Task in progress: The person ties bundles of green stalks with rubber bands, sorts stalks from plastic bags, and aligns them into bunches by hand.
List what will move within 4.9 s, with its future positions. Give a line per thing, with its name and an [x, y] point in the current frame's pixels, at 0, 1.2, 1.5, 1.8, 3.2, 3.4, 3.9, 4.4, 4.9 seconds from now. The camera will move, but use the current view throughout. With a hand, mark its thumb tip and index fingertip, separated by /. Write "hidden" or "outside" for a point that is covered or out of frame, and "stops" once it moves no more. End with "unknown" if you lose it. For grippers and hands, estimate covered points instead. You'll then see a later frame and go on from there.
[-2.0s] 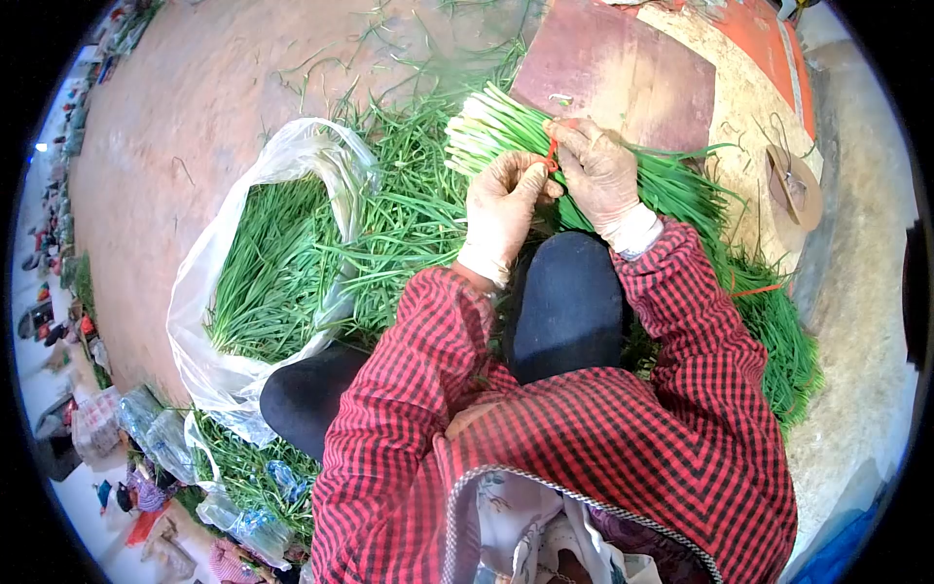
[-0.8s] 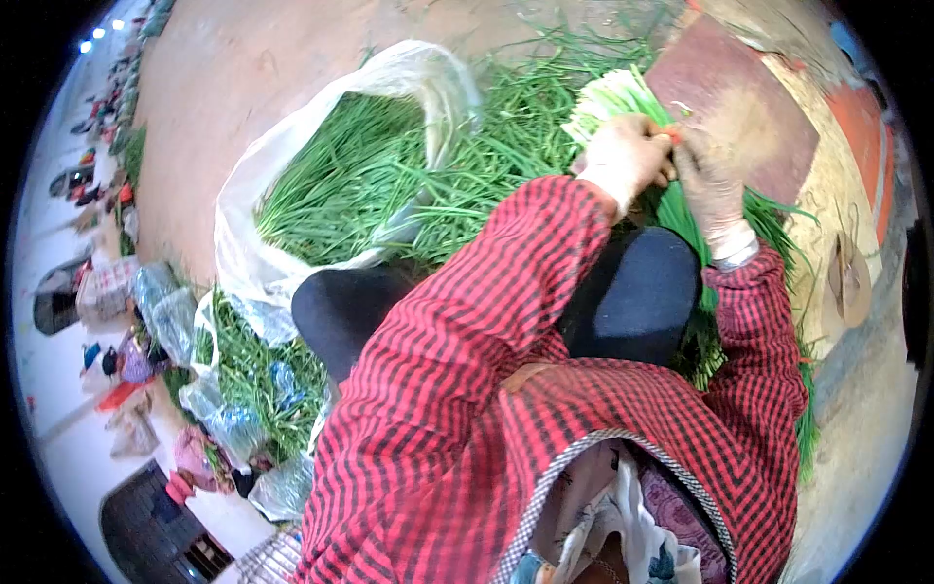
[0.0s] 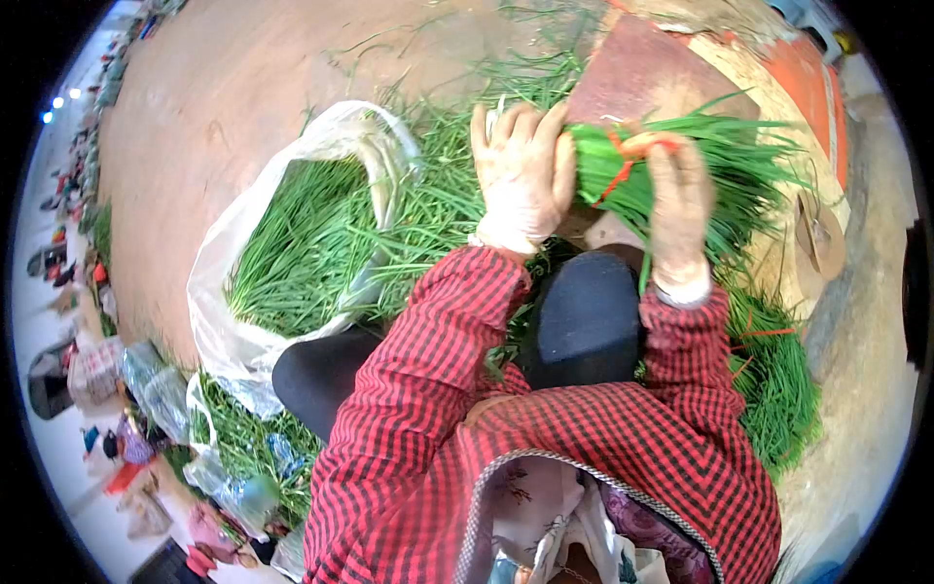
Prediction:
tied bundle of green stalks: [642, 168] [654, 192] [656, 189] [650, 183] [661, 186] [661, 183] [661, 187] [665, 187] [651, 155]
red tie band: [620, 172] [616, 200] [617, 199] [611, 191] [604, 192] [606, 191] [607, 195] [610, 195] [592, 153]
left hand: [565, 141]/[565, 115] [596, 228]/[601, 150] [603, 229]/[604, 150] [604, 229]/[603, 150] [604, 230]/[603, 151] [605, 232]/[601, 154] [606, 236]/[600, 158] [611, 230]/[605, 153] [602, 198]/[582, 130]
right hand: [651, 144]/[637, 147] [693, 170]/[705, 165] [677, 166]/[681, 163] [704, 146]/[705, 143] [771, 201]/[766, 197] [760, 188]/[760, 189] [763, 206]/[756, 214] [784, 210]/[781, 207] [635, 241]/[623, 243]

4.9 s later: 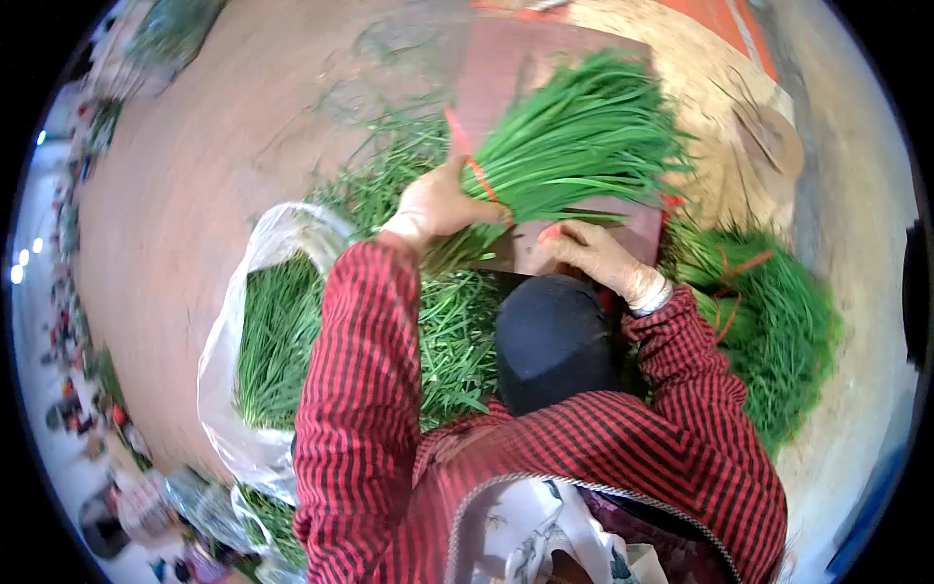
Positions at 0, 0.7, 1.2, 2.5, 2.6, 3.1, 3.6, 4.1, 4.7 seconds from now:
tied bundle of green stalks: [540, 153] [549, 145] [509, 162] [559, 178] [565, 212] [771, 471] [750, 433] [783, 393] hidden
reddish-brown board: [540, 102] [540, 102] [540, 102] [540, 102] [540, 102] [540, 102] [540, 102] [540, 102] [554, 162]
red tie band: [482, 178] [478, 187] [475, 194] [521, 193] [518, 225] [761, 456] [787, 453] hidden hidden
left hand: [504, 219]/[468, 159] [500, 239]/[506, 181] [486, 230]/[445, 189] [501, 203]/[521, 212] [482, 241]/[502, 231] [697, 322]/[679, 276] [433, 260]/[459, 240] [443, 300]/[452, 277] [609, 292]/[605, 270]
right hand: [554, 244]/[549, 248] [533, 233]/[538, 181] [537, 251]/[529, 243] [602, 225]/[595, 202] [606, 293]/[641, 225] [733, 474]/[796, 424] [779, 445]/[793, 449] [780, 372]/[790, 361] [608, 269]/[602, 265]

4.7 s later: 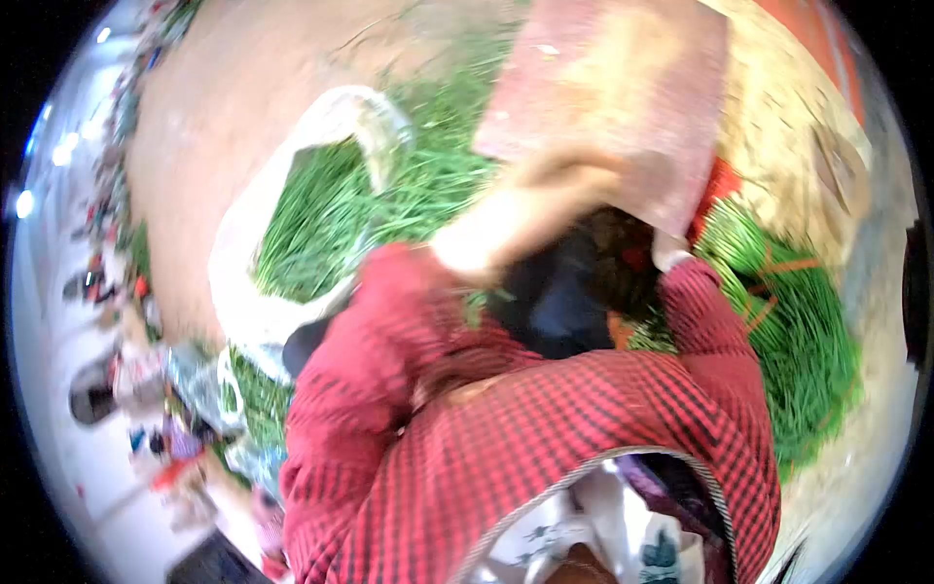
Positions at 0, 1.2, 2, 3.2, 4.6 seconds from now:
loose bunch of green stalks: hidden hidden hidden [269, 256] [330, 285]
reddish-brown board: [613, 102] [584, 71] stops
large white plastic bag of stalks: [306, 219] [306, 219] [270, 281] [301, 270] [282, 273]
left hand: [613, 184]/[618, 171] [535, 125]/[521, 106] [224, 327]/[224, 314] [257, 302]/[257, 287] [291, 265]/[299, 252]
right hand: [646, 227]/[642, 223] [643, 272]/[645, 268] [260, 284]/[257, 265] [257, 262]/[258, 254] [347, 330]/[340, 244]

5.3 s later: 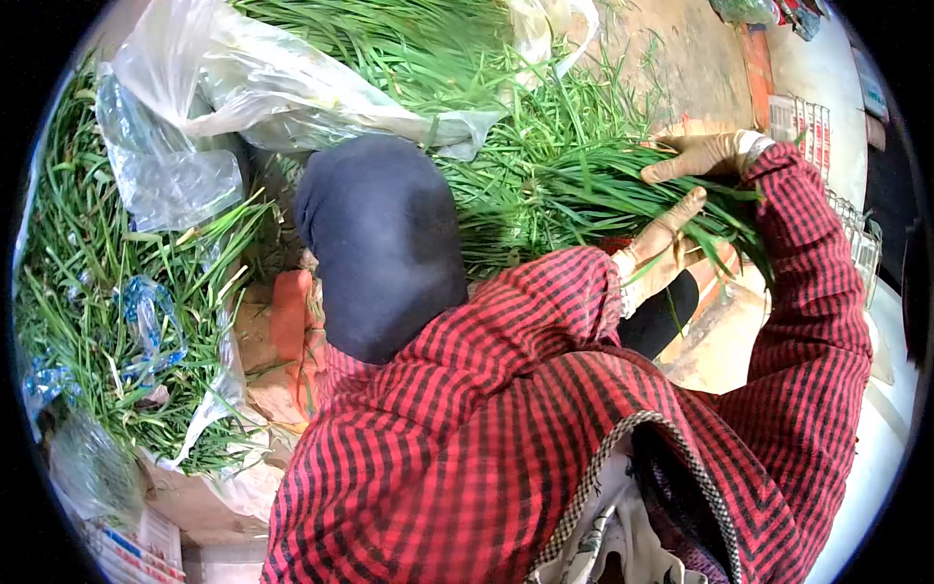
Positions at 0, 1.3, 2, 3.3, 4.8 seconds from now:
loose bunch of green stalks: [620, 187] [666, 145] [647, 210] [564, 331] [503, 339]
left hand: [695, 194]/[718, 207] [709, 277]/[716, 282] [662, 228]/[676, 232] [522, 446]/[515, 412] [487, 475]/[481, 416]
right hand: [647, 176]/[656, 151] [746, 168]/[740, 130] [657, 306]/[686, 261] [688, 129]/[670, 125] [628, 260]/[614, 242]

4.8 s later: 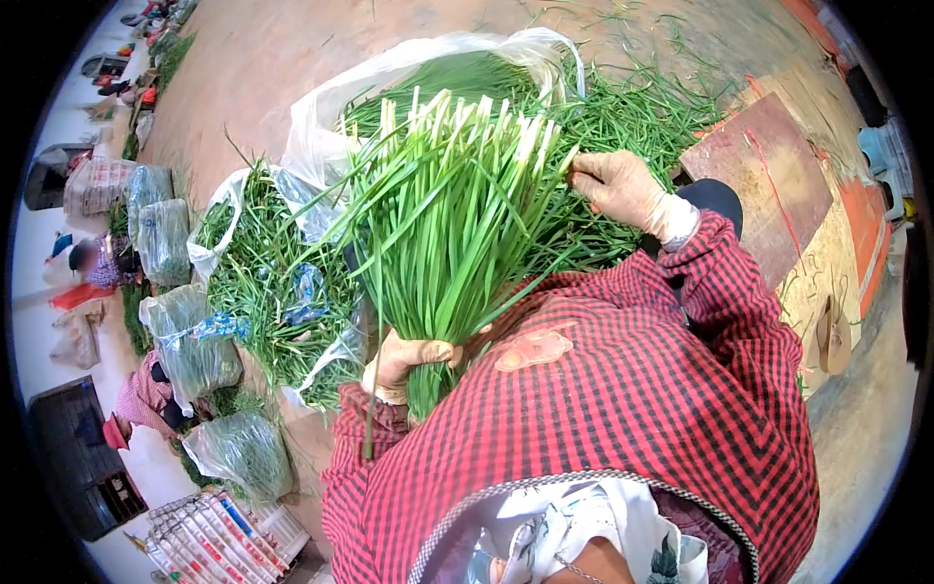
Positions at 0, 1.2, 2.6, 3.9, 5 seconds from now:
loose bunch of green stalks: [442, 241] [480, 255] [505, 255] [506, 266] [494, 255]
left hand: [444, 352]/[463, 320] [474, 365]/[484, 320] [486, 356]/[493, 322] [483, 359]/[490, 325] [432, 317]/[448, 251]
right hand: [572, 184]/[566, 178] [602, 136]/[599, 106] [608, 132]/[612, 100] [592, 190]/[589, 179] [532, 137]/[527, 142]

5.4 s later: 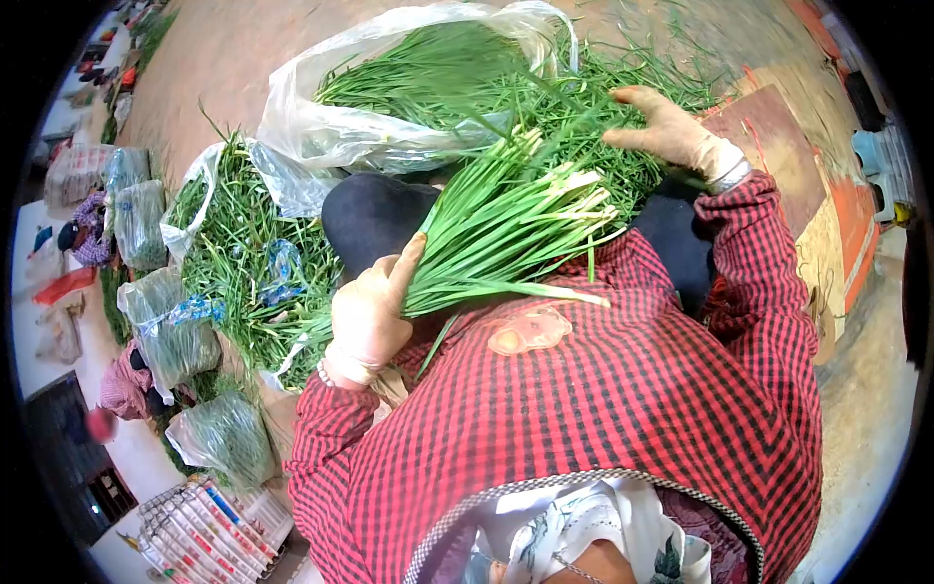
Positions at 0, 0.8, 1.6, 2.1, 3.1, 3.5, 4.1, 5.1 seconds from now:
loose bunch of green stalks: [482, 241] [501, 260] [478, 225] [497, 228] [481, 223] [479, 214] [455, 205] [456, 206]
left hand: [395, 309]/[422, 237] [426, 316]/[434, 258] [420, 313]/[417, 258] [460, 331]/[468, 288] [442, 342]/[451, 310] [435, 334]/[455, 300] [432, 308]/[473, 296] [438, 317]/[481, 292]
right hand: [607, 131]/[609, 95] [628, 124]/[628, 124] [614, 160]/[617, 101] [582, 99]/[577, 79] [637, 80]/[631, 85] [624, 174]/[606, 142] [565, 154]/[566, 127] [615, 94]/[618, 84]

